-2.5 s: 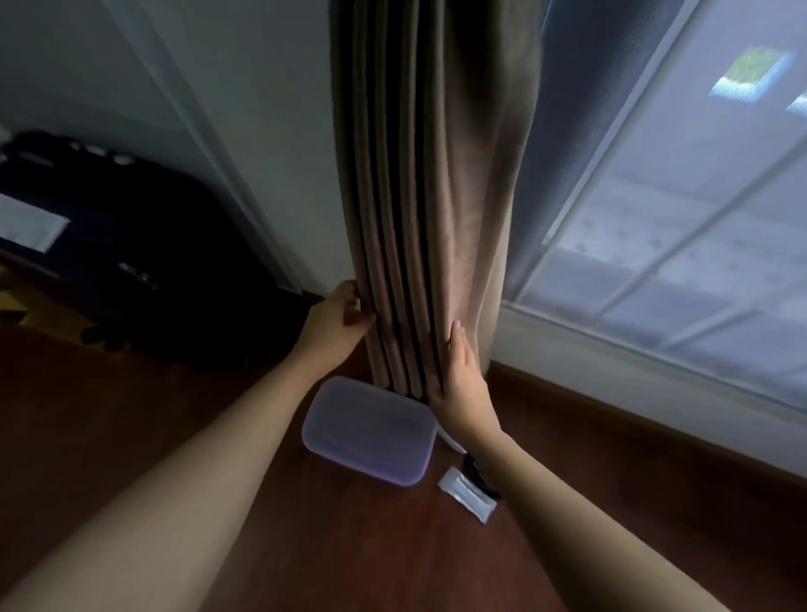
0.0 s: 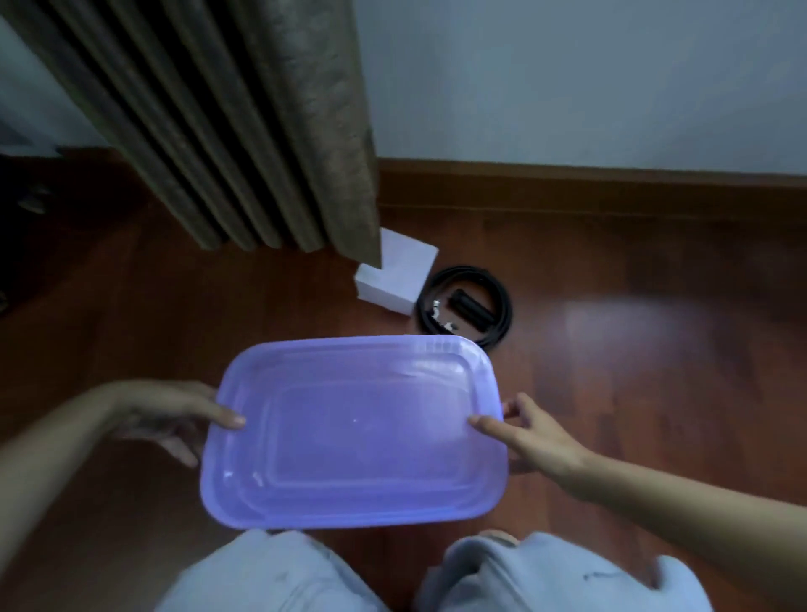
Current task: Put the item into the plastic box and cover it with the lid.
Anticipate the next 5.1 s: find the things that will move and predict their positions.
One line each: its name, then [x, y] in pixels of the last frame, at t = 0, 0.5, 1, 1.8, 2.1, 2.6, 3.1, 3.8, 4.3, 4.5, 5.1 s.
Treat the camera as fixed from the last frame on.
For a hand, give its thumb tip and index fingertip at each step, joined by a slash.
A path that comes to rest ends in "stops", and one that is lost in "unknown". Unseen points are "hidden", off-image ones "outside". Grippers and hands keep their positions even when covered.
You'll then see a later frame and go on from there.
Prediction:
translucent purple plastic box: [356, 437] [532, 454] [542, 456] stops
translucent purple lid: [356, 427] [534, 447] [541, 448] [538, 446] [539, 441] [718, 329] [702, 371] [704, 384] stops
small white cardboard box: [397, 270] [397, 270] [397, 270] [397, 270] [397, 270] [397, 270] [397, 270] [397, 270] [378, 296] [374, 300] [415, 331]
left hand: [251, 436]/[251, 433] [434, 453]/[427, 452] [457, 380]/[425, 375] [462, 385]/[434, 374] [464, 373]/[437, 356] [515, 386]/[487, 340] [510, 406]/[489, 349] [497, 352]/[472, 315] [410, 326]/[381, 304] [400, 338]/[373, 304] [446, 385]/[416, 339]
right hand: [474, 420]/[505, 424] [640, 419]/[668, 453] [644, 424]/[650, 416] [645, 409]/[635, 393] [650, 408]/[645, 389] outside/[798, 418] [761, 439]/[758, 453] [630, 425]/[638, 378] [649, 439]/[637, 380] stops

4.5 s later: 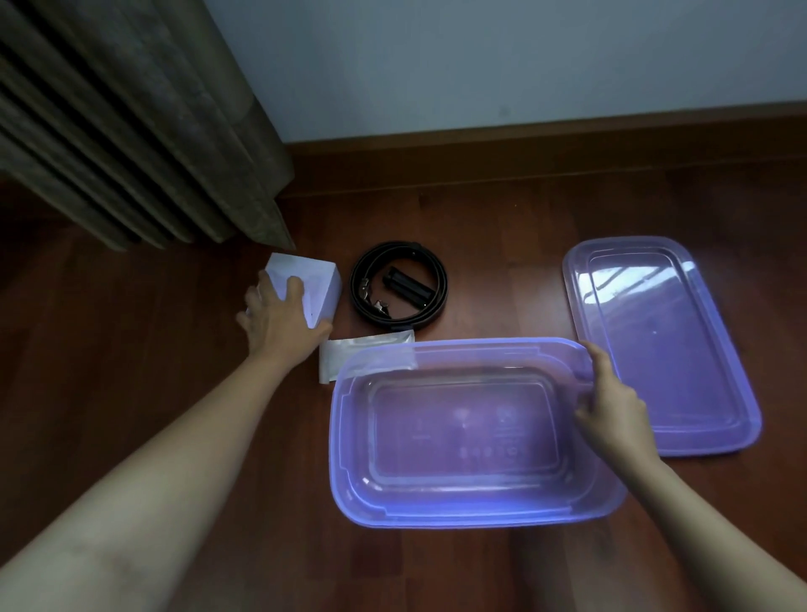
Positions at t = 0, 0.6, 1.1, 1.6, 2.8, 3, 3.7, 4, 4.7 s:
small white cardboard box: [300, 290] [310, 307] [436, 452] [436, 463] [418, 411] [422, 406] [434, 407] stops
coiled black belt: [398, 285] [398, 285] [398, 285] [398, 285] [398, 285] [398, 285] [400, 285] [399, 285] [514, 347]
left hand: [325, 326]/[294, 293] [336, 359]/[291, 309] [426, 407]/[432, 408] [451, 489]/[470, 407] [429, 437]/[482, 421] [435, 433]/[484, 417] [388, 292]/[382, 295] [396, 306]/[374, 278] [473, 345]/[495, 301]
right hand: [596, 408]/[581, 344] [595, 405]/[582, 342] [595, 407]/[582, 342] [596, 403]/[583, 342] [599, 404]/[582, 343] [599, 406]/[582, 344] [597, 403]/[580, 343] [597, 404]/[580, 343] [587, 361]/[572, 342]

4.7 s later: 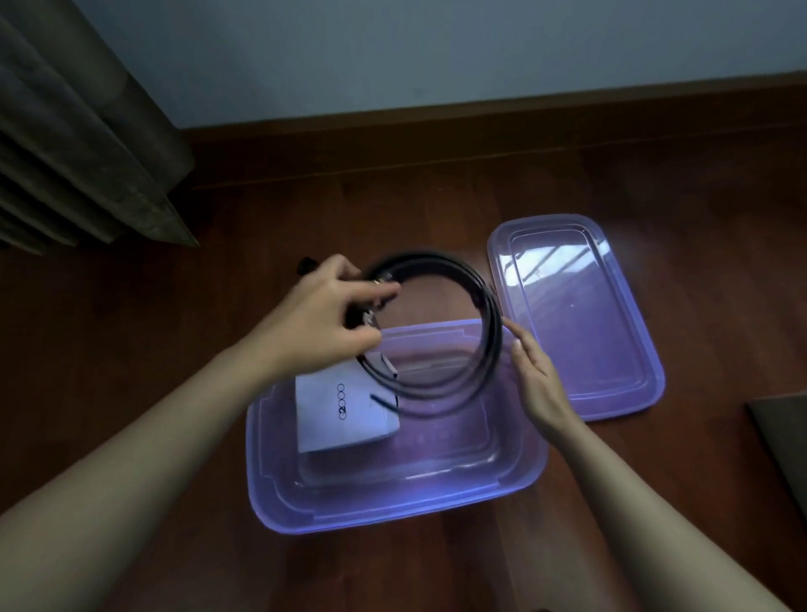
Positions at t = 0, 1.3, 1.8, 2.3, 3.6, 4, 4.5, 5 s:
coiled black belt: [427, 332] [448, 410] stops
silvery plastic packet: [288, 354] [288, 354] [288, 354] [293, 352] [450, 358] [440, 364] stops
small black cylindrical device: [310, 268] [310, 268] [310, 268] [310, 268] [310, 268] [310, 268] [325, 290] [456, 335]
left hand: [384, 333]/[406, 286] [384, 423]/[362, 369] [355, 377]/[350, 328] [256, 367]/[253, 337] [404, 374]/[414, 388] [429, 308]/[411, 312] [311, 298]/[313, 274] [460, 361]/[441, 344]
right hand: [506, 338]/[492, 321] [491, 368]/[490, 337] [489, 371]/[493, 337] [487, 372]/[492, 339] [490, 360]/[511, 336] [488, 366]/[484, 355] [485, 364]/[481, 349] [537, 336]/[538, 349]

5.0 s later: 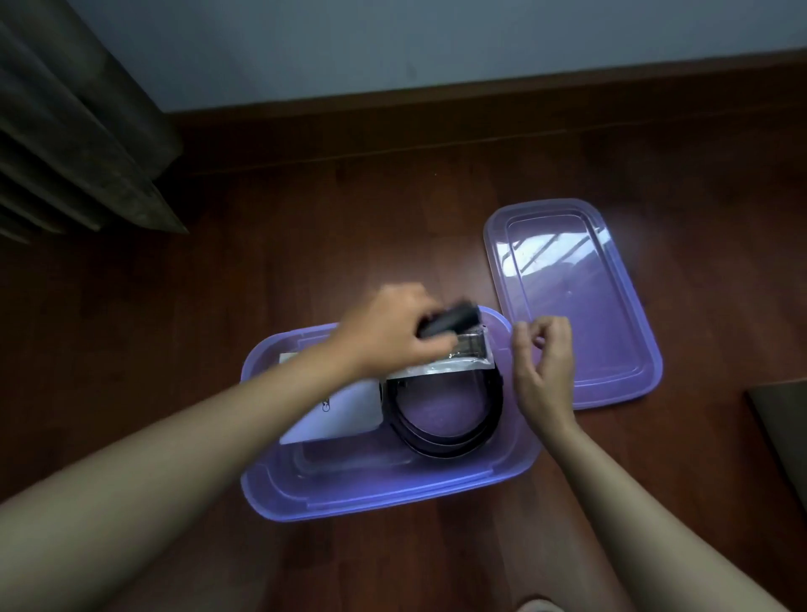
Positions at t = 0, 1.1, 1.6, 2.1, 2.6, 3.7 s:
translucent purple lid: [571, 299] [594, 256] [397, 332] [388, 399] stops
small black cylindrical device: [448, 321] [442, 409] stops
left hand: [453, 348]/[435, 331] [405, 274]/[409, 273] [275, 289]/[253, 258] [269, 360]/[250, 328] [267, 365]/[257, 337] [246, 386]/[260, 429]
right hand: [532, 322]/[532, 335] [631, 329]/[671, 326] [515, 318]/[532, 296] [511, 373]/[522, 351] [512, 375]/[525, 351] [491, 373]/[514, 370]

